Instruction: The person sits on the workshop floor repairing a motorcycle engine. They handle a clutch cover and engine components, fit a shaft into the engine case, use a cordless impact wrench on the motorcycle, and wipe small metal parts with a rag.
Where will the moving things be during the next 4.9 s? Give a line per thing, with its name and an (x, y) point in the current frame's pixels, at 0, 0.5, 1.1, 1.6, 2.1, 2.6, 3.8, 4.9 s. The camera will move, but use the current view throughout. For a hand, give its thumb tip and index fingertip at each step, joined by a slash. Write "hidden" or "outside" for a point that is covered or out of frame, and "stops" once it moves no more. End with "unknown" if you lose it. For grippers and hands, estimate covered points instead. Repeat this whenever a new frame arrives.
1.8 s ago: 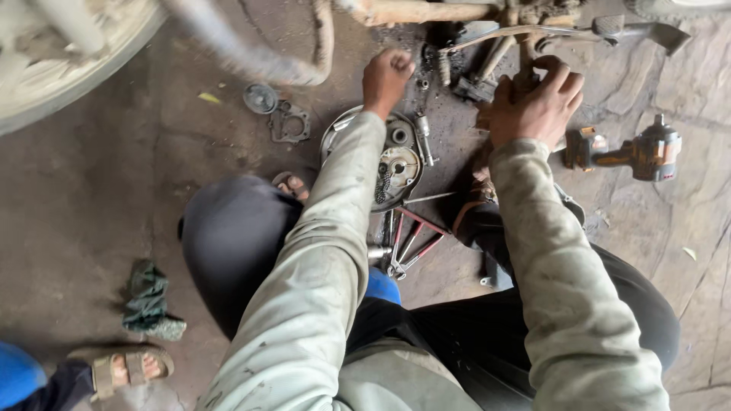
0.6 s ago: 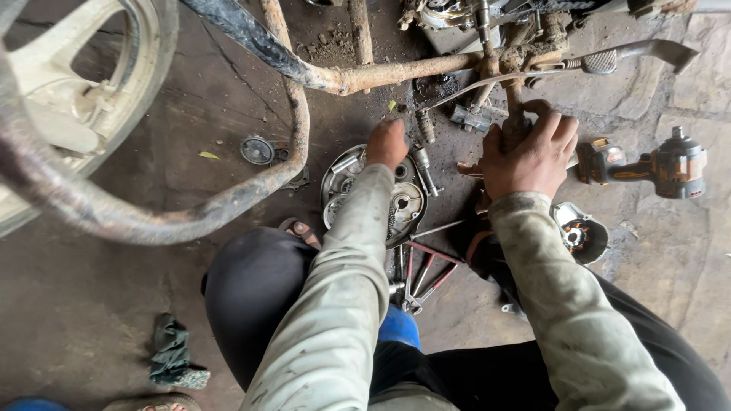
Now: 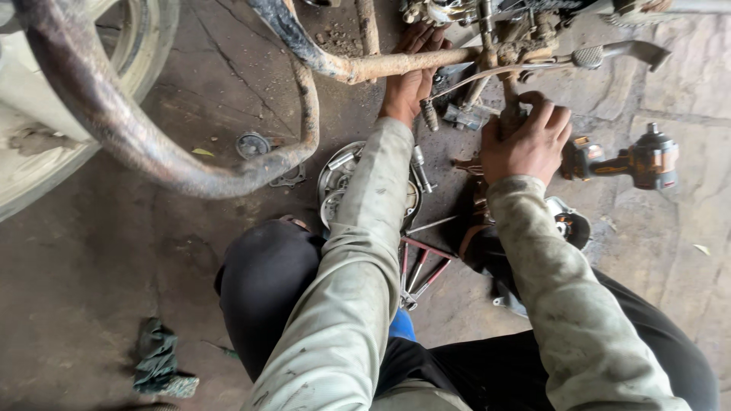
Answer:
left hand: (437, 22)/(434, 2) (450, 20)/(444, 7) (446, 21)/(444, 8) (447, 21)/(444, 9) (444, 19)/(444, 12) (441, 19)/(438, 10) (422, 38)/(420, 22) (427, 42)/(424, 31)

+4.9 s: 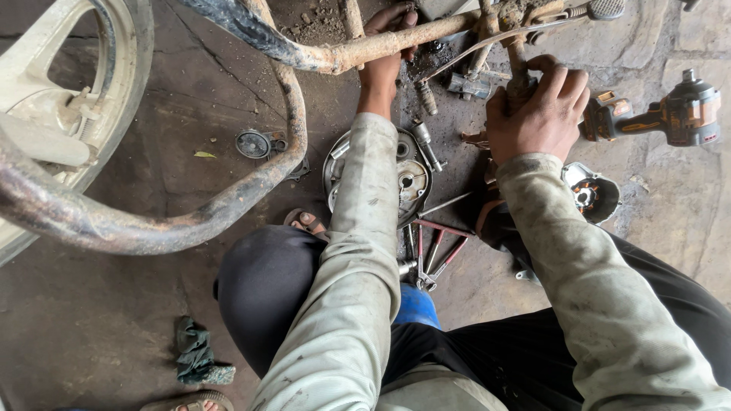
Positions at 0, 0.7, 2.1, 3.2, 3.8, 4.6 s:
brown rag: (476, 140) (482, 154) (477, 81) (470, 74) stops
left hand: (420, 7)/outside (362, 153)/(361, 152) outside outside outside outside
right hand: (504, 100)/(536, 63) (508, 105)/(549, 72) (490, 9)/outside outside outside outside

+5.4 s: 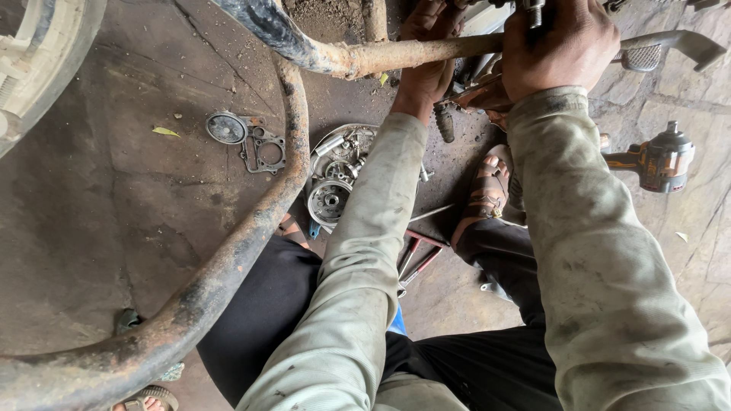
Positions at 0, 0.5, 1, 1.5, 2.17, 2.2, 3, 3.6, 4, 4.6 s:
brown rag: (485, 98) (484, 96) (483, 92) (481, 93) (485, 108) (487, 106) (633, 288) (505, 308) (495, 265) (565, 311)
small metal bushing: hidden outside outside outside (378, 73) (379, 73) (522, 294) (447, 331) (423, 307) (457, 298)
left hand: outside (481, 1)/outside outside outside (410, 56)/(398, 44) (410, 60)/(399, 48) (516, 317)/(534, 292) (446, 360)/(442, 317) (424, 331)/(421, 299) (457, 323)/(459, 290)
right hand: (532, 21)/(539, 7) (535, 26)/outside (537, 24)/outside (534, 27)/outside (523, 5)/outside (522, 2)/outside outside (512, 297)/(511, 235) (570, 226)/(546, 204) (579, 292)/(604, 286)

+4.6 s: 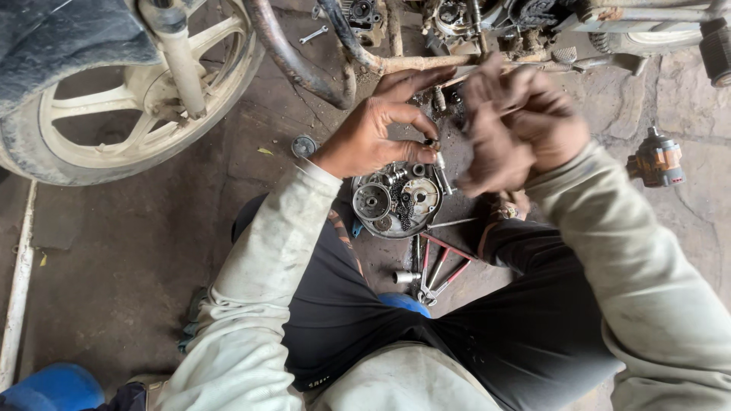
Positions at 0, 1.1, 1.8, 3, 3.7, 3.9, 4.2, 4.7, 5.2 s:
brown rag: (493, 137) (455, 136) (439, 151) (431, 131) (423, 145) (439, 154) (431, 138) (436, 122) (436, 137)
left hand: (433, 162)/(433, 141) (433, 140)/(440, 109) (432, 137)/(437, 109) (425, 115)/(426, 88) (419, 125)/(417, 121) (424, 116)/(415, 114) (410, 111)/(409, 108) stops
right hand: (498, 123)/(503, 105) (474, 123)/(488, 90) (461, 114)/(484, 90) (434, 146)/(439, 127) (445, 128)/(453, 128) (451, 125)/(455, 117) (458, 138)/(461, 114) (463, 148)/(471, 108) (466, 131)/(467, 109)

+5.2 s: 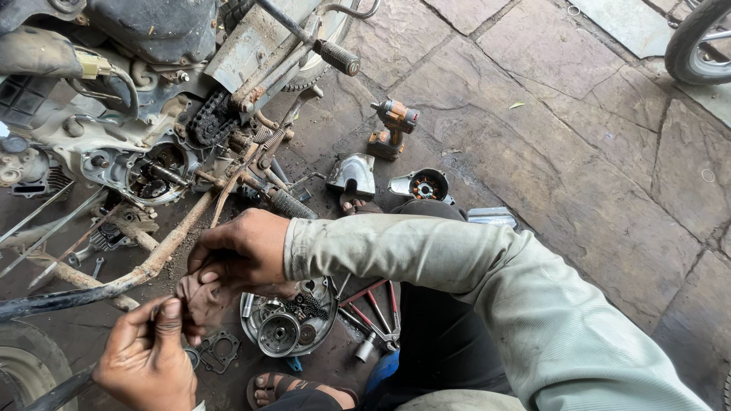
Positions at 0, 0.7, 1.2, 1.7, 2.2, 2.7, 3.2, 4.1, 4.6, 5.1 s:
brown rag: (208, 299) (204, 292) (197, 298) (215, 307) (218, 304) (244, 283) (248, 279) (271, 274) (253, 296) (289, 283)
left hand: (175, 303)/(168, 301) (183, 295)/(168, 288) (168, 307)/(158, 309) (190, 301)/(175, 297) (186, 307)/(171, 306) (210, 306)/(211, 300) (220, 289)/(226, 282) (236, 289)/(239, 289) (228, 284)/(229, 266) (322, 322)/(327, 287)
right hand: (213, 283)/(199, 267) (210, 280)/(199, 267) (214, 281)/(198, 271) (221, 294)/(204, 281) (220, 283)/(203, 272) (223, 249)/(241, 250) (222, 234)/(232, 236) (282, 245)/(288, 243) (240, 271)/(236, 261) outside

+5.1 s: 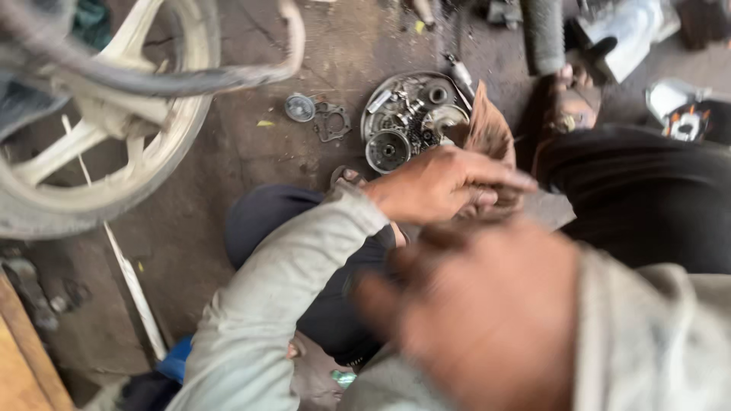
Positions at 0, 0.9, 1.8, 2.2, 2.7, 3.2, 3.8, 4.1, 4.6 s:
brown rag: (489, 135) (476, 96) (466, 83) (426, 89) (429, 51) (452, 34) (421, 27) (401, 77) (409, 3)
left hand: (487, 210)/(533, 179) (461, 142)/(467, 145) (433, 58)/(445, 46) (416, 53)/(405, 17) (379, 47)/(389, 12) (437, 27)/(429, 16) outside (387, 9)/(375, 3) outside
right hand: (417, 318)/(401, 287) (482, 162)/(470, 113) (493, 25)/(477, 19) (454, 77)/(452, 34) (498, 9)/outside outside outside (437, 13)/outside outside

